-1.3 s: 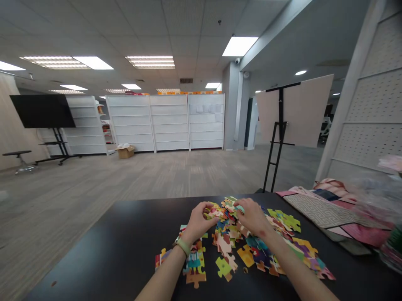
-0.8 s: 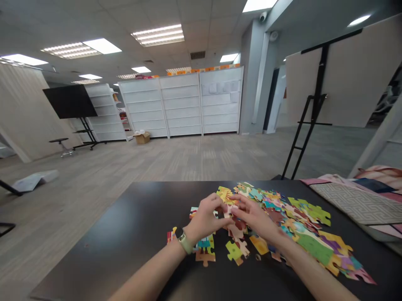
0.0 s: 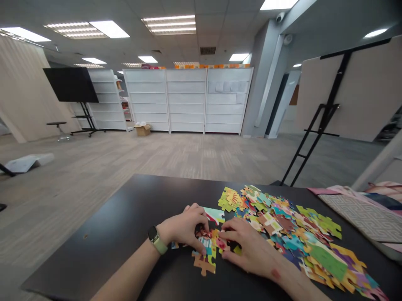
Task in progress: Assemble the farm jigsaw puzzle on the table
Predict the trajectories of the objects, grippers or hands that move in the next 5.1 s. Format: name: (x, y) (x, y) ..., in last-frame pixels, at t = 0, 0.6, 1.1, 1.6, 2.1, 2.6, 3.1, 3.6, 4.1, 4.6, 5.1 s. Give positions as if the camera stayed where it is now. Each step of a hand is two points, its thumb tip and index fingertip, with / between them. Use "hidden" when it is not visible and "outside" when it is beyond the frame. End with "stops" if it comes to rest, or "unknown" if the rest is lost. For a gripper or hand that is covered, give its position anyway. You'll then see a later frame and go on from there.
joined farmer puzzle section: (205, 247) (207, 253) (209, 257) (207, 256) (207, 257) (201, 250) stops
green cow body puzzle piece: (238, 250) (238, 250) (238, 250) (238, 250) (238, 250) (245, 257) (243, 257) (220, 257) stops
left hand: (208, 260)/(208, 236) (210, 263)/(206, 238) (211, 263)/(216, 242) (221, 236)/(215, 239) (221, 249)/(223, 229) (213, 244)/(217, 224) (216, 243)/(219, 228) (216, 243)/(219, 229) (219, 254)/(218, 229) stops
right hand: (224, 253)/(220, 247) (228, 250)/(222, 248) (249, 224)/(234, 214) (248, 242)/(241, 228) (248, 235)/(236, 217) (252, 247)/(244, 242) (254, 269)/(243, 256) (221, 279)/(220, 255) (232, 269)/(229, 267) (238, 260)/(234, 265) unknown

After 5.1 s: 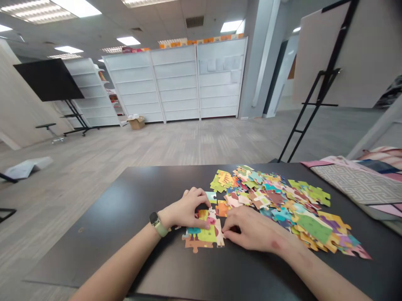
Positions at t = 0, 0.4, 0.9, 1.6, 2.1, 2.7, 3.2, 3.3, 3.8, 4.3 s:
joined farmer puzzle section: (195, 232) (194, 230) (194, 232) (197, 247) stops
cow face puzzle piece: (210, 219) (211, 220) (211, 226) (216, 239) stops
green cow body puzzle piece: (211, 236) (211, 236) (209, 244) (215, 259) stops
sky and red roof puzzle piece: (210, 197) (210, 197) (210, 197) (204, 199) (202, 199) (184, 195) (185, 198) stops
yellow-green striped puzzle piece: (222, 181) (222, 181) (222, 181) (222, 181) (222, 181) (220, 181) (221, 192) (224, 193) (245, 175) hidden
left hand: (211, 232)/(210, 211) (206, 213)/(211, 213) (199, 224)/(207, 205) (199, 204)/(205, 188) (192, 200)/(201, 198) (184, 193)/(187, 195) (205, 201)/(212, 186) (214, 204)/(220, 178) (217, 199)/(226, 178) (220, 222)/(219, 195)

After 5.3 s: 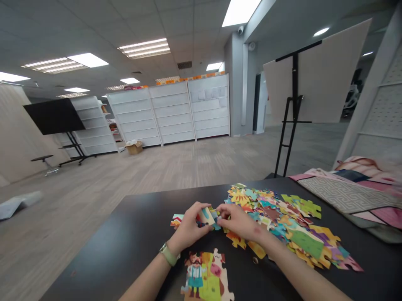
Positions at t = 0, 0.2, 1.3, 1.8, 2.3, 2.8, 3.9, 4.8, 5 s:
light blue puzzle piece: (207, 217) (205, 214) (207, 221) (205, 222) (203, 222) (206, 222) (217, 229) hidden hidden
left hand: (210, 227)/(211, 207) (209, 224)/(209, 204) (208, 226)/(208, 206) (221, 238)/(225, 226) (207, 225)/(208, 222) (212, 226)/(216, 216) (215, 240)/(217, 230) (215, 236)/(221, 222) (215, 236)/(221, 223)
right hand: (218, 221)/(215, 220) (217, 214)/(221, 217) (242, 202)/(242, 190) (233, 210)/(232, 213) (226, 213)/(217, 207) (251, 217)/(242, 215) (248, 221)/(246, 208) (296, 207)/(293, 197) (300, 200)/(300, 194)

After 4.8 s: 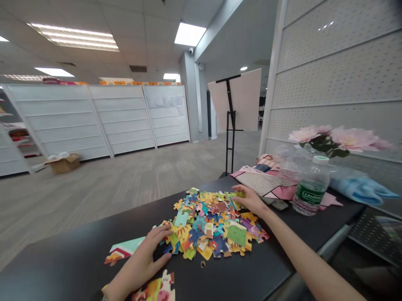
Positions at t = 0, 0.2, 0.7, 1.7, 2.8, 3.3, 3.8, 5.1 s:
sky and red roof puzzle piece: (125, 249) (125, 249) (125, 249) (114, 250) (109, 251) stops
yellow and olive puzzle piece: (239, 195) (240, 195) (240, 186) (245, 194) hidden hidden hidden (248, 199)
white fence puzzle piece: hidden hidden hidden hidden (239, 198) (236, 196) (238, 191) (203, 299)
left hand: (166, 251)/(173, 234) (166, 251)/(172, 235) (167, 251)/(173, 235) (150, 241)/(156, 229) (143, 239)/(148, 232) (143, 240)/(148, 232) (145, 239)/(149, 233) (152, 260)/(154, 246)
right hand: (233, 198)/(231, 190) (235, 192)/(235, 187) (242, 185)/(241, 185) (243, 198)/(240, 189) (236, 199)/(232, 192) (238, 196)/(235, 190) (237, 193)/(236, 188) outside/(194, 298)

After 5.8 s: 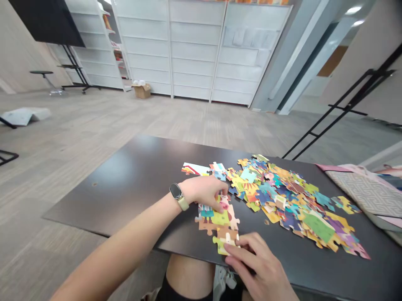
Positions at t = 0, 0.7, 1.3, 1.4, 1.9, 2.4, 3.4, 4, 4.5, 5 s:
white fence puzzle piece: (226, 242) (229, 247) (230, 246) (229, 247) (229, 246) (242, 246) stops
green dotted puzzle piece: (318, 227) (318, 227) (318, 227) (318, 227) (318, 227) (318, 227) (303, 235) (309, 224) (309, 224) (333, 220)
left hand: (222, 213)/(224, 198) (222, 211)/(225, 198) (221, 210)/(225, 199) (221, 209)/(225, 199) (223, 210)/(226, 201) (229, 209)/(229, 203) stops
right hand: (230, 255)/(223, 251) (240, 261)/(229, 252) (238, 260)/(228, 249) (236, 258)/(228, 249) (242, 270)/(236, 252) (350, 254)/(335, 239) (325, 257)/(325, 249) (367, 240)/(383, 230) (366, 252)/(360, 226) (343, 236)/(336, 229)

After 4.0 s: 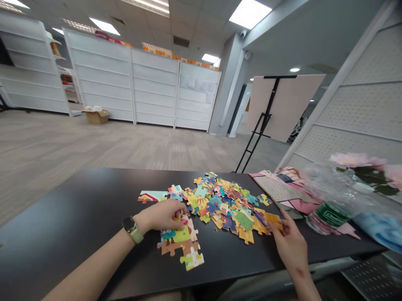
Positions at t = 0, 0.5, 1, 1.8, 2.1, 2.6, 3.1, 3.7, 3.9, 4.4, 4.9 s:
green dotted puzzle piece: (244, 220) (244, 220) (257, 212) stops
lime green puzzle piece: hidden hidden hidden (248, 253) (244, 268) (249, 269) (244, 270) (235, 264) (237, 262) (242, 267) (239, 264)
orange puzzle piece: hidden hidden (257, 226) (264, 243) (260, 251) (260, 251) (259, 248) stops
left hand: (183, 228)/(185, 219) (183, 227)/(185, 219) (182, 227)/(184, 219) (182, 227)/(185, 219) (195, 233)/(198, 226) (240, 282)/(254, 265) (238, 281)/(244, 268) (243, 285)/(243, 266) (248, 289)/(244, 268) (240, 285)/(248, 249) (239, 280)/(243, 246)
right hand: (271, 221)/(278, 211) (274, 230)/(269, 212) (261, 223)/(259, 219) (257, 279)/(251, 268) (262, 285)/(252, 284) (269, 292)/(258, 286) (266, 238)/(261, 231) (259, 253)/(255, 249) (257, 254)/(254, 248) (259, 253)/(255, 249) (261, 253)/(257, 241)

